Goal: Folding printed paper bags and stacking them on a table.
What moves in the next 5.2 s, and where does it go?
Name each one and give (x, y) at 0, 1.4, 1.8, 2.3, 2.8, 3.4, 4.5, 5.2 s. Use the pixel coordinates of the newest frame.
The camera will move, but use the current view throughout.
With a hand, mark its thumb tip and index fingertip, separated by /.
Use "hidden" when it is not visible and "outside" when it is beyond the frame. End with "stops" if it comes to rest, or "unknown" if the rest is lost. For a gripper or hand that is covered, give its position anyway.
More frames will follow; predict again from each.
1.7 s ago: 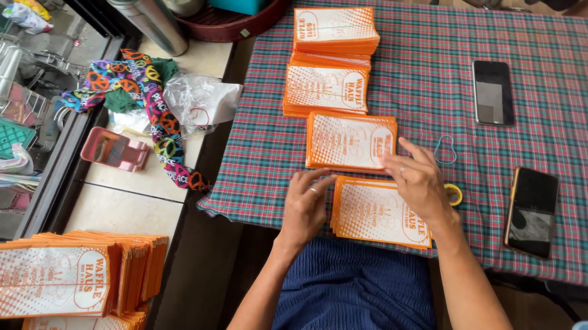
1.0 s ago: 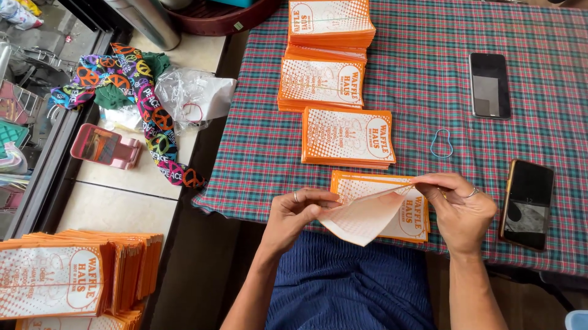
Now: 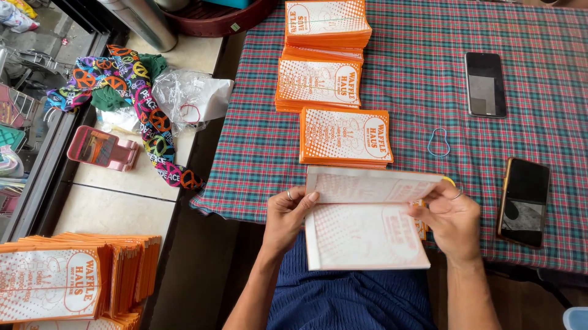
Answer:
orange and white printed paper bag: (366, 216) (360, 213) (306, 209) (260, 183) (382, 207) (371, 205) hidden hidden
orange and white printed paper bag: (346, 137) (346, 137) (346, 137) (346, 137) (346, 137) (346, 137) (376, 216) (252, 188)
left hand: (316, 196)/(321, 193) (313, 190)/(316, 192) (285, 189)/(290, 192) (217, 181)/(219, 194) (332, 183)/(344, 180) (302, 176)/(318, 164) (326, 197)/(326, 206) (207, 188)/(208, 191)
right hand: (410, 208)/(417, 185) (406, 206)/(415, 196) (417, 195)/(425, 188) (424, 195)/(418, 197) (415, 204)/(415, 190) (380, 160)/(374, 155) (410, 202)/(420, 193) (423, 192)/(410, 198)

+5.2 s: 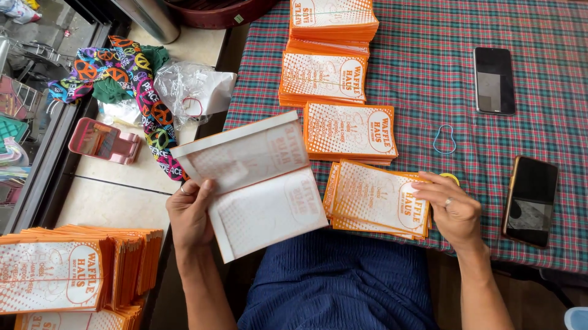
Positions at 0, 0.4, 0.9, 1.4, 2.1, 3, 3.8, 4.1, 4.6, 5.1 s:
orange and white printed paper bag: (255, 183) (359, 216) (299, 203) (299, 191) (378, 202) (396, 220) (396, 220) hidden hidden hidden
orange and white printed paper bag: (350, 130) (350, 130) (350, 130) (350, 130) (350, 130) (375, 198) (376, 196) (374, 212) (311, 207) (309, 212)
left hand: (210, 183)/(211, 186) (314, 192)/(315, 191) (274, 188)/(276, 192) (253, 180)/(255, 178) (333, 185)/(348, 189) (330, 209)/(336, 189) (324, 190)/(331, 187) (324, 190)/(330, 189) (279, 184)/(284, 186) (254, 187)/(256, 193)
right hand: (428, 190)/(414, 196) (401, 210)/(411, 193) (428, 194)/(438, 188) (427, 194)/(411, 195) (417, 170)/(403, 162) (424, 185)/(436, 179) (449, 191)/(434, 196) (413, 199)/(421, 186) (439, 192)/(447, 182) (413, 197)/(408, 183)

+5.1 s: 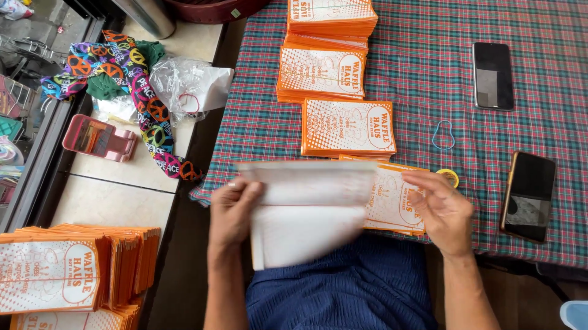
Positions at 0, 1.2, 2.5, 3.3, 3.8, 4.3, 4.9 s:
orange and white printed paper bag: (308, 209) (316, 185) hidden hidden hidden hidden hidden
orange and white printed paper bag: (349, 126) (349, 126) (374, 189) (366, 200) (369, 204) (376, 207) (373, 210)
left hand: (252, 184)/(254, 190) (264, 182)/(265, 176) (326, 176)/(334, 160) (319, 181)/(324, 182) (313, 181)/(318, 179) (302, 196)/(318, 188) (311, 203)/(305, 165)
right hand: (412, 193)/(407, 179) (431, 191)/(416, 194) (433, 157)/(436, 155) (416, 198)/(430, 169) (414, 192)/(419, 182) (424, 191)/(431, 180) (421, 193)/(428, 183)

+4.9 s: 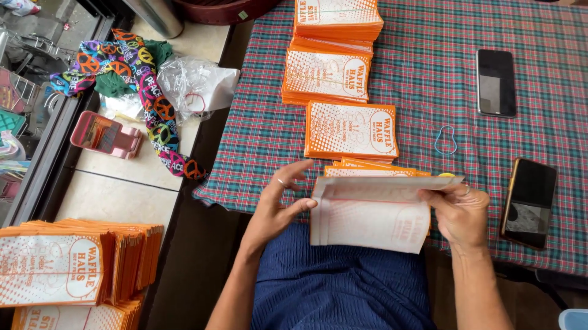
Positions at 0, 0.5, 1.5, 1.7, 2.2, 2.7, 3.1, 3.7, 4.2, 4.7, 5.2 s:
orange and white printed paper bag: (375, 211) (248, 178) (289, 198) (244, 183) (383, 205) (382, 201) (382, 201) hidden hidden hidden hidden
orange and white printed paper bag: (352, 129) (352, 129) (352, 129) (352, 129) (352, 129) (352, 129) (368, 145) (375, 195) (376, 201) (255, 186) (366, 206)
left hand: (314, 201)/(310, 164) (192, 174)/(198, 187) (248, 172)/(256, 176) (191, 175)/(199, 182) (334, 178)/(348, 172) (326, 179)/(346, 183) (311, 164)/(311, 142) (328, 179)/(332, 176) (327, 178)/(331, 176) (206, 174)/(209, 182) (316, 182)/(317, 185)
right hand: (423, 195)/(430, 185) (439, 194)/(431, 197) (439, 192)/(446, 182) (433, 188)/(424, 191) (424, 201)/(425, 197) (391, 156)/(387, 148) (428, 151)/(434, 146) (451, 200)/(443, 158) (422, 187)/(428, 172) (428, 195)/(409, 195) (410, 198)/(417, 192)

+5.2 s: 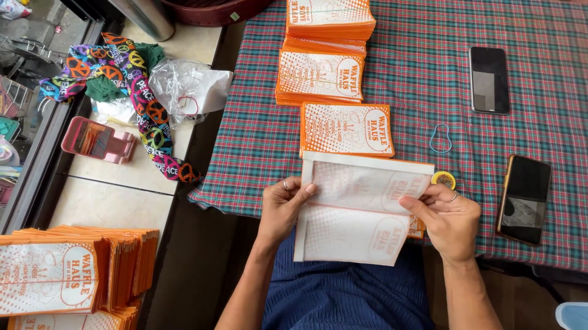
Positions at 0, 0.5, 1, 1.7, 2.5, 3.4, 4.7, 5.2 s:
orange and white printed paper bag: (360, 208) (256, 190) (368, 205) (370, 200) hidden hidden hidden hidden
orange and white printed paper bag: (347, 129) (347, 129) (347, 129) (347, 129) (372, 206) (297, 200) (264, 188) (368, 215)
left hand: (310, 185)/(311, 188) (210, 181)/(211, 186) (319, 186)/(325, 184) (294, 173)/(320, 171) (325, 178)/(327, 182) (269, 172)/(274, 177) (212, 172)/(218, 177) (324, 183)/(325, 179)
right hand: (403, 199)/(411, 193) (433, 193)/(419, 196) (414, 205)/(426, 181) (386, 150)/(382, 146) (443, 180)/(440, 176) (432, 195)/(435, 186) (432, 204)/(430, 201) (413, 201)/(421, 189)

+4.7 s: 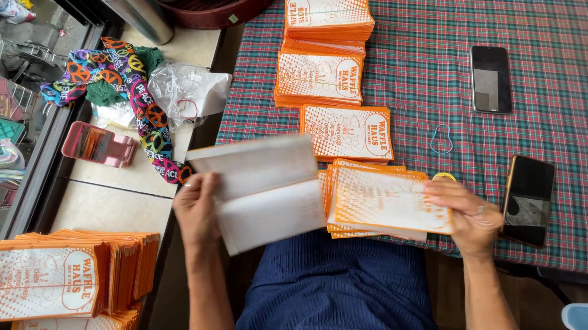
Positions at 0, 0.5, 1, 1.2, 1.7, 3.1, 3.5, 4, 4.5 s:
orange and white printed paper bag: (265, 191) (369, 218) (375, 202) (374, 203) (374, 203) hidden hidden hidden hidden
orange and white printed paper bag: (347, 132) (347, 132) (347, 132) (347, 132) (354, 139) (371, 207) (308, 202) (283, 207) (358, 217)
left hand: (213, 175)/(218, 180) (324, 186)/(326, 181) (331, 191)/(344, 195) (307, 183)/(329, 182) (295, 161)/(291, 136) (325, 181)/(330, 188) (295, 181)/(299, 187) (233, 182)/(229, 200) (315, 193)/(310, 208)
right hand: (434, 207)/(431, 203) (414, 203)/(422, 191) (390, 163)/(386, 147) (385, 154)/(381, 149) (402, 153)/(402, 148) (416, 197)/(427, 188) (429, 192)/(434, 180) (424, 194)/(409, 192) (408, 211)/(420, 199)

